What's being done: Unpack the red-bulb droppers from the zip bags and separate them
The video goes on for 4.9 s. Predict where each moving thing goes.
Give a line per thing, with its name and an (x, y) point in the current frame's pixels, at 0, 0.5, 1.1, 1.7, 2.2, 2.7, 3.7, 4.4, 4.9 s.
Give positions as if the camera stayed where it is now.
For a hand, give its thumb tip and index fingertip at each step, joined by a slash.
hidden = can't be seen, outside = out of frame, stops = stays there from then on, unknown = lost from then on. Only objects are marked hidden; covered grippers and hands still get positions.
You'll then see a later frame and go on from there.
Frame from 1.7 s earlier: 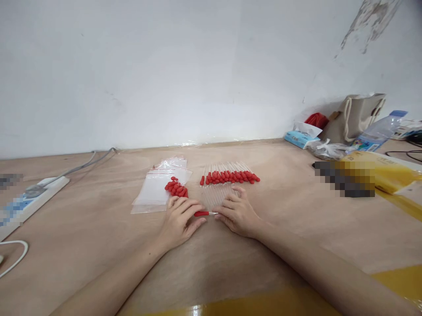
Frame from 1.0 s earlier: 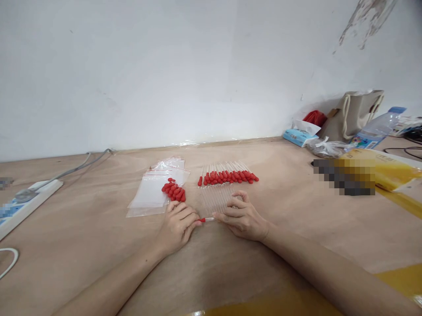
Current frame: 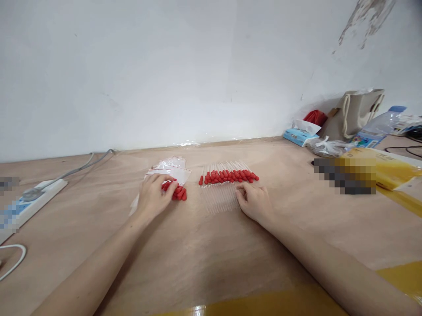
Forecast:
red rubber bulb: (201, 181) (200, 176) (196, 203) (204, 213) (205, 216) (199, 213) hidden hidden hidden
clear glass dropper tube: (203, 170) (203, 168) (214, 198) (217, 213) (218, 215) (216, 212) (234, 193) hidden hidden
left hand: (174, 181)/(173, 181) (199, 175)/(194, 182) (192, 207)/(190, 208) (205, 215)/(205, 214) (203, 215)/(202, 218) (195, 213)/(195, 216) (159, 184)/(157, 178) (219, 177)/(214, 175) (203, 178)/(204, 178)
right hand: (239, 191)/(239, 191) (243, 185)/(243, 182) (228, 202)/(222, 193) (216, 214)/(213, 213) (221, 215)/(214, 215) (229, 211)/(220, 213) (239, 193)/(235, 190) (240, 189)/(237, 191) (240, 184)/(238, 183)

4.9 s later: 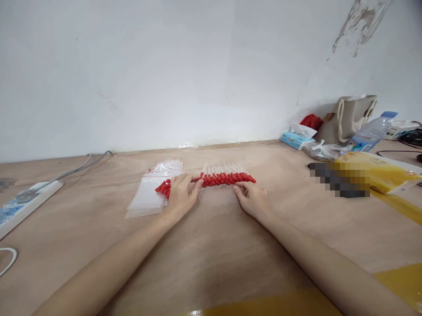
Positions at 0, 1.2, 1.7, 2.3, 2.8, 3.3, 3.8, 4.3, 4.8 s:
red rubber bulb: (200, 177) (200, 218) (200, 224) (178, 206) (150, 184) (151, 185) hidden hidden hidden
clear glass dropper tube: (205, 168) (214, 218) (213, 223) (224, 200) (231, 190) (230, 196) hidden hidden hidden
red rubber bulb: hidden hidden hidden hidden hidden (203, 183) (203, 182) (198, 172) (191, 206)
clear glass dropper tube: hidden hidden hidden hidden hidden hidden hidden (200, 160) (209, 200)
left hand: (200, 181)/(201, 181) (198, 218)/(199, 219) (195, 224)/(198, 225) (172, 208)/(177, 205) (155, 184)/(154, 181) (152, 181)/(153, 177) (205, 178)/(199, 183) (197, 173)/(196, 177) (187, 212)/(186, 214)
right hand: (237, 187)/(235, 186) (214, 219)/(211, 218) (218, 219)/(211, 221) (228, 202)/(221, 197) (237, 193)/(231, 190) (230, 198)/(229, 196) (236, 190)/(235, 189) (239, 189)/(236, 188) (241, 185)/(234, 183)

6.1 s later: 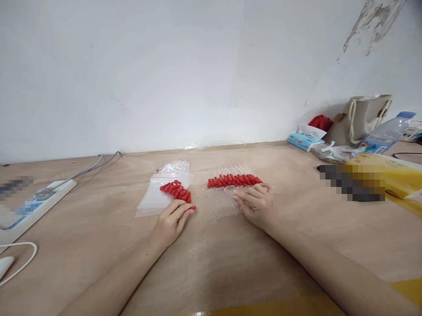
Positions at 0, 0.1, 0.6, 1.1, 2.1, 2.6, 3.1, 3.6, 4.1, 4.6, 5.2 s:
red rubber bulb: (192, 207) (191, 198) (194, 199) (196, 198) (202, 197) stops
red rubber bulb: hidden hidden (209, 183) (209, 183) (200, 204) (202, 209) (207, 215) (208, 225) (192, 201) (193, 198) hidden
clear glass dropper tube: hidden hidden hidden hidden (215, 190) (220, 207) (223, 216) (221, 224) (233, 190) (233, 196) hidden
left hand: (189, 211)/(194, 206) (187, 205)/(192, 196) (195, 200)/(194, 197) (210, 190)/(208, 188) (195, 211)/(195, 210) (195, 213)/(195, 215) (206, 220)/(207, 206) (207, 223)/(207, 227) (186, 206)/(194, 198) (194, 200)/(195, 198) (229, 182)/(226, 176)
right hand: (238, 198)/(234, 195) (240, 195)/(234, 190) (233, 198)/(231, 199) (239, 192)/(241, 191) (244, 191)/(243, 195) (246, 187)/(244, 189) (222, 217)/(218, 213) (223, 223)/(217, 221) (241, 195)/(233, 186) (237, 195)/(234, 194) (250, 182)/(250, 194)

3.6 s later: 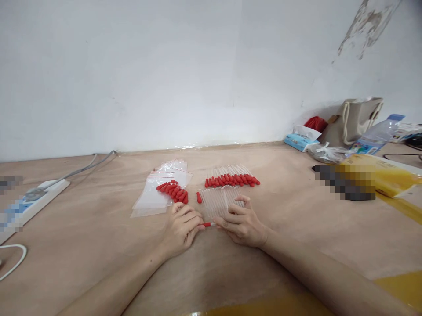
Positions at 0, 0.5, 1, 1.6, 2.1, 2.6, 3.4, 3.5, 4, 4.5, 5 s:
red rubber bulb: (205, 225) (190, 201) (191, 198) hidden hidden (191, 198) (191, 198) (191, 198) hidden hidden hidden
clear glass dropper tube: (218, 224) (231, 190) (231, 196) hidden hidden hidden hidden hidden hidden hidden hidden
red rubber bulb: (207, 183) (207, 183) (207, 183) (207, 180) (207, 176) (206, 214) (188, 212) (187, 201) (194, 199) hidden hidden
clear glass dropper tube: hidden hidden hidden hidden (216, 169) (221, 210) (235, 200) (232, 191) (234, 195) hidden hidden
left hand: (205, 223)/(204, 227) (184, 206)/(191, 198) (191, 200)/(192, 198) (227, 182)/(224, 176) (207, 178)/(211, 175) (197, 220)/(205, 215) (187, 211)/(192, 208) (183, 207)/(190, 198) (198, 197)/(197, 195) (217, 185)/(214, 179) (215, 179)/(216, 179)
right hand: (220, 223)/(215, 221) (238, 194)/(231, 186) (235, 194)/(232, 193) (247, 182)/(247, 193) (247, 183)/(244, 188) (222, 217)/(215, 204) (236, 199)/(230, 195) (237, 197)/(230, 188) (236, 194)/(233, 193) (230, 197)/(230, 193) (224, 213)/(226, 194)

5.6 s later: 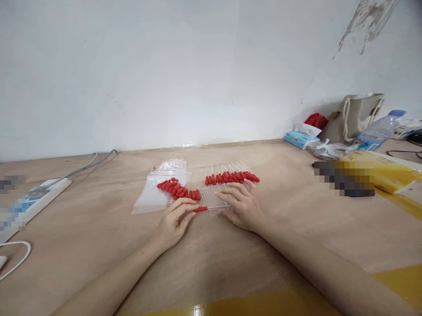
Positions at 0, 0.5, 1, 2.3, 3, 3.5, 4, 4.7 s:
red rubber bulb: (200, 209) (204, 214) (192, 213) hidden hidden hidden hidden hidden
red rubber bulb: (207, 181) (207, 181) (207, 181) (209, 180) (196, 200) (200, 213) (202, 219) (186, 187)
clear glass dropper tube: hidden hidden hidden hidden (213, 197) (216, 213) (215, 219) (235, 184)
left hand: (192, 213)/(200, 208) (205, 216)/(205, 215) (192, 217)/(195, 217) (214, 182)/(208, 182) (192, 202)/(190, 201) (202, 216)/(204, 209) (199, 218)/(201, 221) (188, 195)/(186, 191)
right hand: (220, 210)/(217, 195) (217, 216)/(215, 213) (228, 207)/(222, 204) (233, 190)/(234, 192) (229, 199)/(231, 181) (216, 214)/(214, 211) (222, 218)/(213, 218) (239, 188)/(236, 187)

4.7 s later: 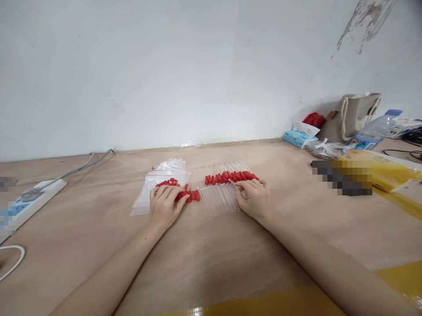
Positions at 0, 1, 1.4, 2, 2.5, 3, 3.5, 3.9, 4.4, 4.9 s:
red rubber bulb: hidden hidden (208, 179) (195, 172) (205, 214) (204, 217) (184, 198) (180, 175) hidden hidden
clear glass dropper tube: hidden hidden hidden (204, 164) (218, 209) (216, 216) (231, 193) (238, 189) hidden hidden
glass dropper with red bulb: hidden hidden hidden (200, 175) (200, 175) (200, 175) (200, 175) (200, 175) (200, 175) (195, 161)
left hand: (187, 195)/(185, 192) (196, 189)/(194, 186) (211, 181)/(214, 180) (195, 174)/(197, 171) (195, 224)/(206, 219) (204, 218)/(205, 219) (179, 204)/(185, 196) (179, 177)/(180, 176) (199, 175)/(193, 178) (195, 167)/(191, 172)
right hand: (239, 188)/(236, 187) (239, 185)/(237, 190) (241, 184)/(240, 191) (241, 184)/(240, 192) (220, 214)/(215, 206) (218, 218)/(212, 216) (235, 195)/(227, 189) (240, 190)/(236, 189) (238, 194)/(232, 191) (236, 191)/(234, 190)

